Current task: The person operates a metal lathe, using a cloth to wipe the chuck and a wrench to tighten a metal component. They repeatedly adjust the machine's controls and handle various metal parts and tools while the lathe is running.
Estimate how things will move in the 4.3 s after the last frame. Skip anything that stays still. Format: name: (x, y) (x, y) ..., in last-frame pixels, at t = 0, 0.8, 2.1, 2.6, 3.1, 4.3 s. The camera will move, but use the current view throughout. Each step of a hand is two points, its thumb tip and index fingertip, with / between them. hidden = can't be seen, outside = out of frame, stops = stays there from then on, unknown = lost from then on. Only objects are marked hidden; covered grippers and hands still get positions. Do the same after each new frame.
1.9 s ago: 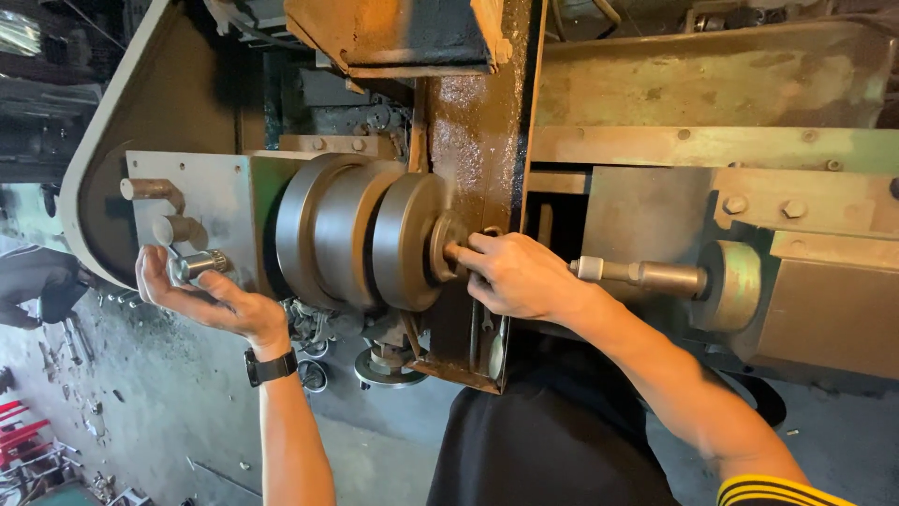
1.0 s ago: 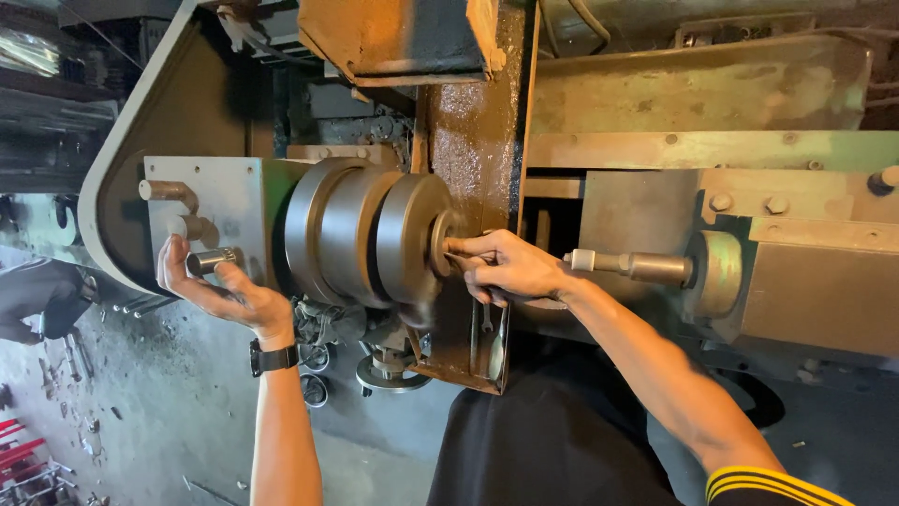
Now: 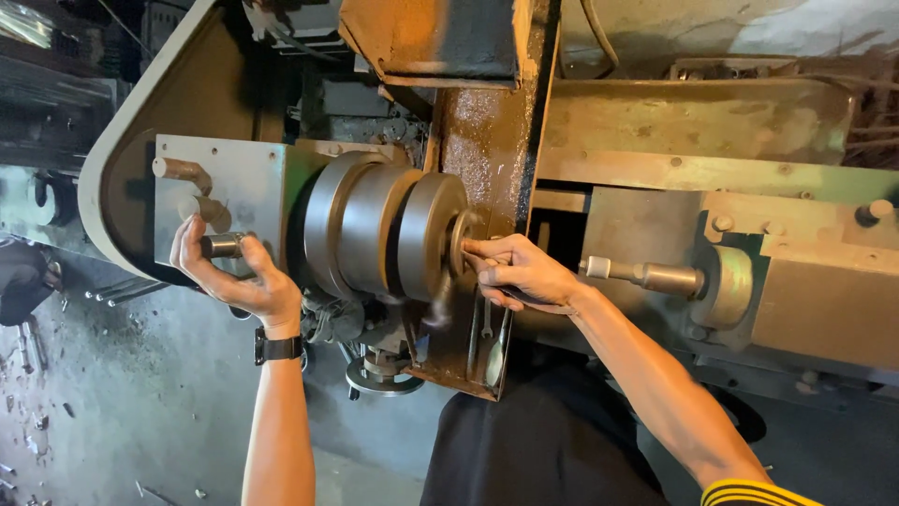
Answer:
left hand: (245, 237)/(198, 221) (247, 234)/(199, 216) (245, 236)/(204, 218) (245, 233)/(203, 218) (252, 234)/(212, 218) (255, 233)/(217, 218)
right hand: (479, 277)/(464, 270) (479, 278)/(457, 258) (474, 276)/(472, 278) (476, 277)/(463, 271) (478, 278)/(452, 255) (476, 281)/(450, 244)

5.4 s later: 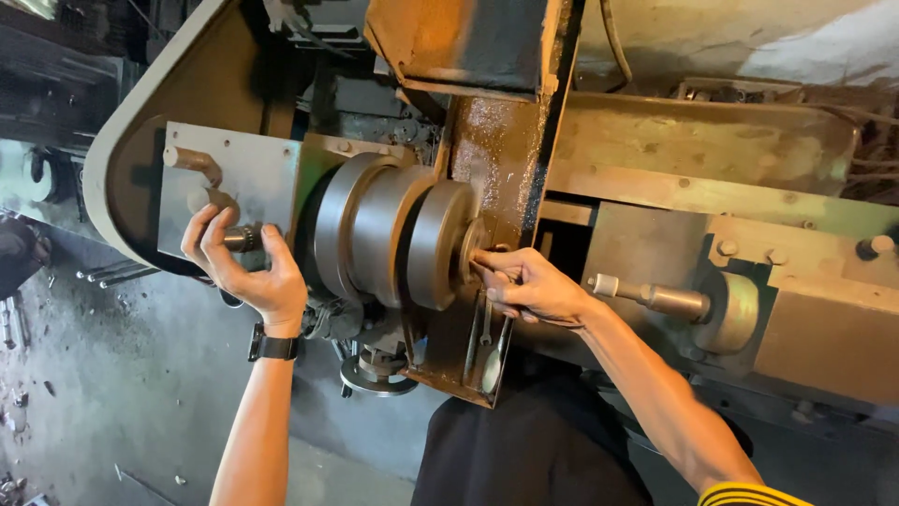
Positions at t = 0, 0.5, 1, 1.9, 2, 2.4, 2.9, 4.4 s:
strip of sandpaper: (490, 271) (493, 274) (492, 273) (493, 272) (493, 274) (533, 293) (554, 374) (535, 319)
left hand: (266, 228)/(234, 214) (267, 231)/(235, 215) (267, 231)/(236, 217) (268, 232)/(236, 216) (267, 233)/(235, 217) (268, 237)/(210, 224) (453, 413)/(454, 394) (391, 370)/(388, 364)
right hand: (487, 291)/(460, 255) (487, 293)/(462, 271) (489, 294)/(461, 265) (488, 295)/(463, 269) (491, 297)/(462, 264) (532, 319)/(520, 281) (561, 357)/(531, 353) (535, 292)/(525, 287)

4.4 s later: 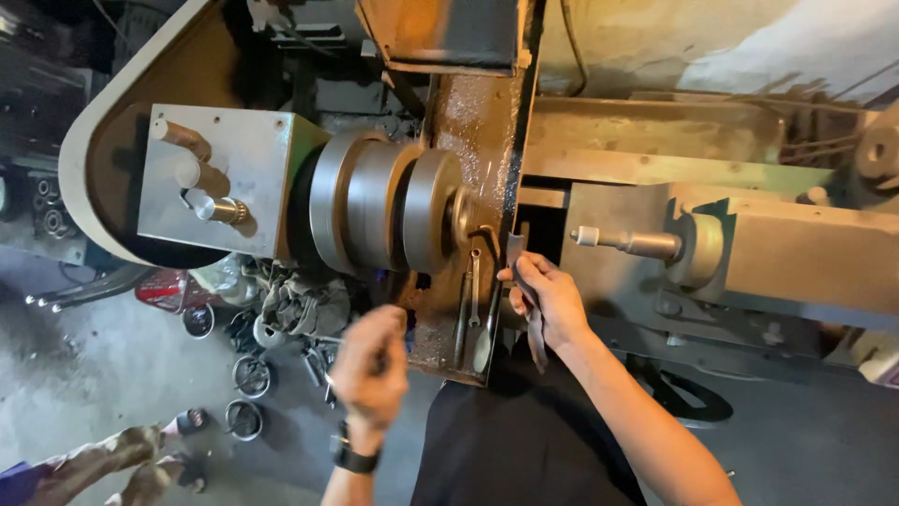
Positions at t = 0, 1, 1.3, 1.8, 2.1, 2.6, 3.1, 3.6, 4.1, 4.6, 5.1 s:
strip of sandpaper: (525, 288) (478, 227) (483, 229) (479, 234) (479, 236) (488, 235) (487, 235) (486, 232) (484, 233) (484, 237) (665, 329)
left hand: (392, 329)/(391, 318) (250, 198)/(179, 178) (248, 201)/(177, 181) (249, 202)/(186, 181) (257, 199)/(197, 177) (263, 198)/(209, 176) (264, 198)/(210, 179) (266, 195)/(215, 173) (265, 193)/(213, 171) (265, 198)/(215, 175) (461, 334)/(438, 294)
right hand: (524, 262)/(514, 259) (486, 230)/(476, 220) (481, 238)/(471, 220) (487, 250)/(462, 218) (490, 249)/(452, 227) (487, 249)/(452, 227) (486, 244)/(462, 242) (483, 244)/(455, 232) (483, 246)/(464, 243) (486, 252)/(468, 245) (669, 331)/(654, 319)

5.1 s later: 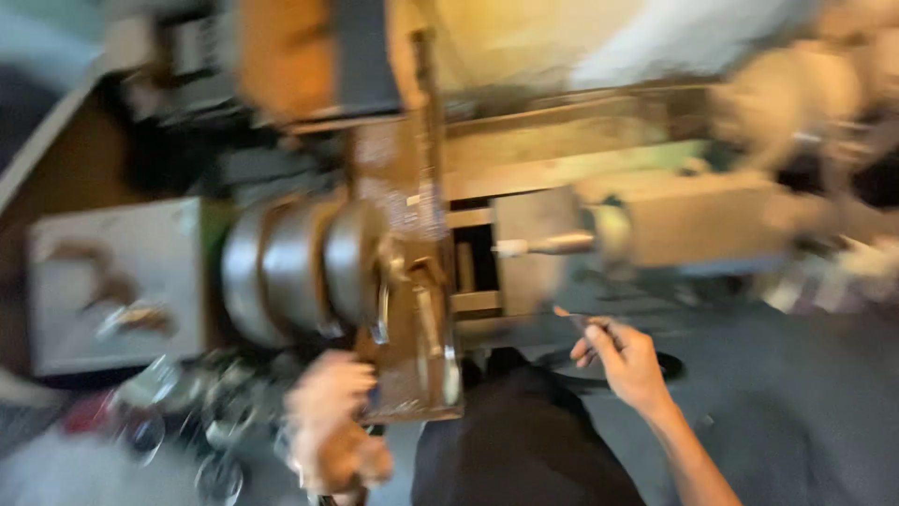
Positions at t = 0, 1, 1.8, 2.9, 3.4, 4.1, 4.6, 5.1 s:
dirty grey cloth: (259, 398) (259, 398) (259, 398) outside outside (439, 360) (420, 315) (417, 318)
left hand: (382, 402)/(349, 371) (549, 416)/(552, 376) (324, 394)/(302, 398) outside outside (357, 383)/(354, 363) (274, 181)/(258, 180) (287, 344)/(259, 338)
right hand: (589, 329)/(575, 320) (725, 277)/(715, 273) (433, 417)/(419, 416) (304, 455)/(294, 445) outside/(327, 503) (430, 340)/(428, 262) (393, 307)/(378, 242) (398, 285)/(380, 245)

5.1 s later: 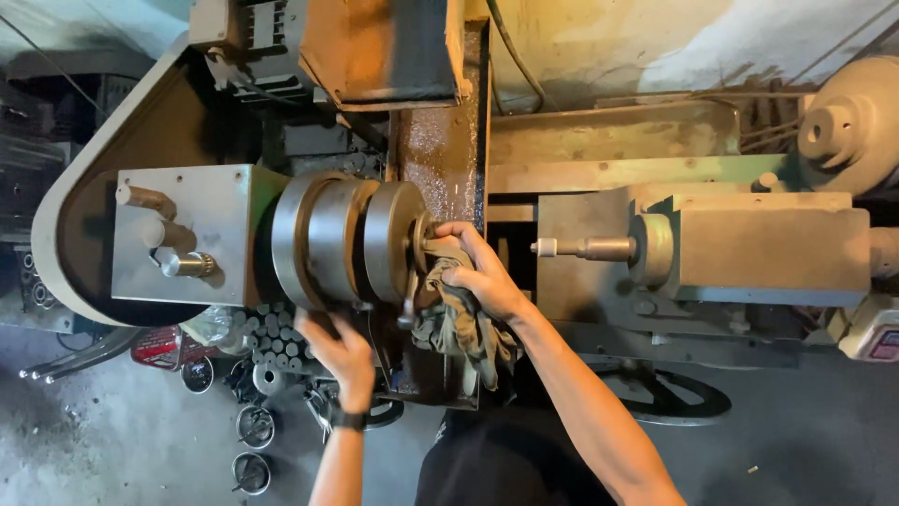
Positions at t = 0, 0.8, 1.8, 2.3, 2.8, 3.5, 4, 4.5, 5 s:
dirty grey cloth: (461, 312) (408, 388) (296, 415) (335, 394) (281, 407) (280, 355) stops
smooth steel pin: (174, 263) (174, 263) (149, 294) (242, 349) (323, 397) (489, 354) (481, 333) (481, 328) (456, 274)
needle roller bearing cage: (198, 264) (198, 264) (198, 264) (198, 264) (198, 264) (198, 264) (369, 328) (461, 329) (441, 271)
left hand: (335, 313)/(310, 303) (392, 429)/(356, 383) (261, 478)/(284, 425) (329, 415)/(290, 393) (284, 414)/(267, 401) (196, 316)/(146, 309) (374, 345)/(362, 313) (463, 348)/(459, 309) (293, 236)/(285, 210)
right hand: (449, 276)/(438, 234) (434, 343)/(416, 315) (146, 306)/(162, 278) (378, 371)/(372, 376) (337, 403)/(326, 391) (500, 363)/(481, 341) (486, 346)/(479, 316) (482, 342)/(480, 313) (453, 284)/(450, 266)

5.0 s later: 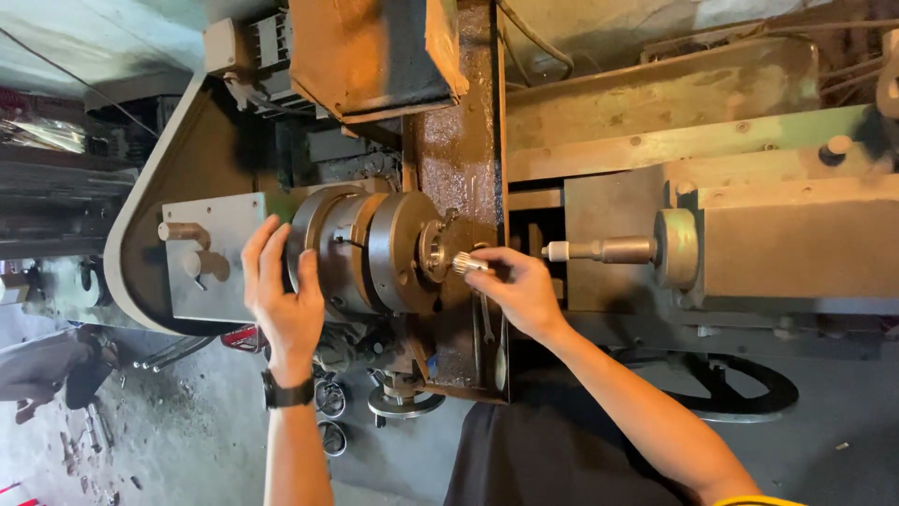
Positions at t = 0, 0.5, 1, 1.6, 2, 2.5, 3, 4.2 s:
smooth steel pin: (478, 266) (450, 247) (446, 244) (444, 242) (442, 241) (442, 241) (442, 241) hidden
needle roller bearing cage: (462, 263) (436, 250) (435, 246) (435, 245) hidden hidden hidden hidden
left hand: (305, 253)/(292, 230) (314, 242)/(305, 219) (315, 238)/(305, 216) (317, 238)/(307, 214) (319, 242)/(306, 213) (319, 241)/(305, 214) (315, 241)/(301, 214) (309, 255)/(269, 224)
right hand: (475, 277)/(472, 257) (450, 259)/(451, 231) (445, 261)/(442, 231) (446, 260)/(443, 227) (469, 160)/(434, 165) (457, 158)/(415, 181) (451, 166)/(410, 187) (477, 374)/(491, 345)

